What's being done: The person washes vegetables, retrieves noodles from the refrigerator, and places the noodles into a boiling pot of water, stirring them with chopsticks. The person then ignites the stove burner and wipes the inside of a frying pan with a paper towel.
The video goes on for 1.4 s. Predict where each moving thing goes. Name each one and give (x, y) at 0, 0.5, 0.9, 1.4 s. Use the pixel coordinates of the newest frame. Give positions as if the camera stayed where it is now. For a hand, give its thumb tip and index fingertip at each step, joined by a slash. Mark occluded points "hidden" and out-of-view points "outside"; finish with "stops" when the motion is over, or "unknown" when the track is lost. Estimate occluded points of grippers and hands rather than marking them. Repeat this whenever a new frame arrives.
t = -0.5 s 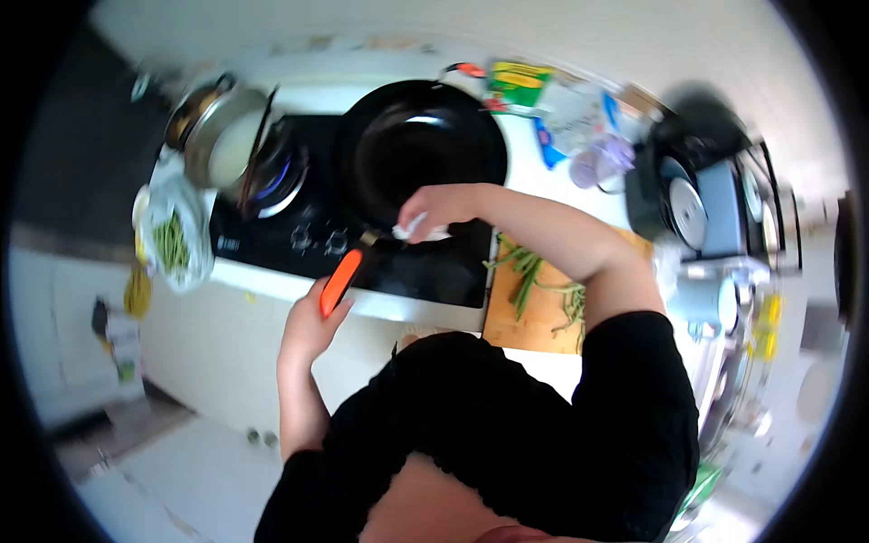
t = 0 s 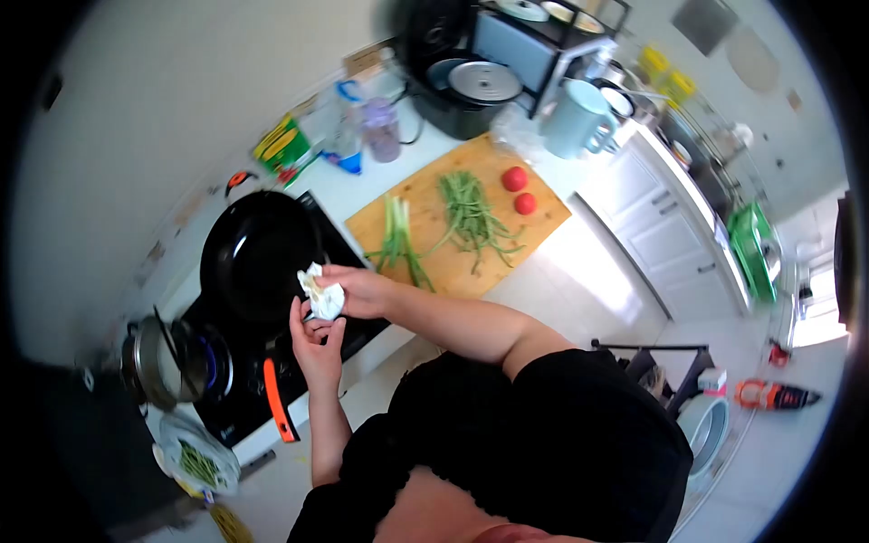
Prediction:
crumpled white paper towel: (320, 295) (534, 224) (653, 193) (691, 139)
left hand: (339, 321)/(300, 299) (538, 246)/(519, 190) (655, 202)/(652, 178) (694, 142)/(692, 140)
right hand: (319, 275)/(307, 273) (539, 216)/(524, 206) (658, 190)/(651, 183) (710, 173)/(704, 169)

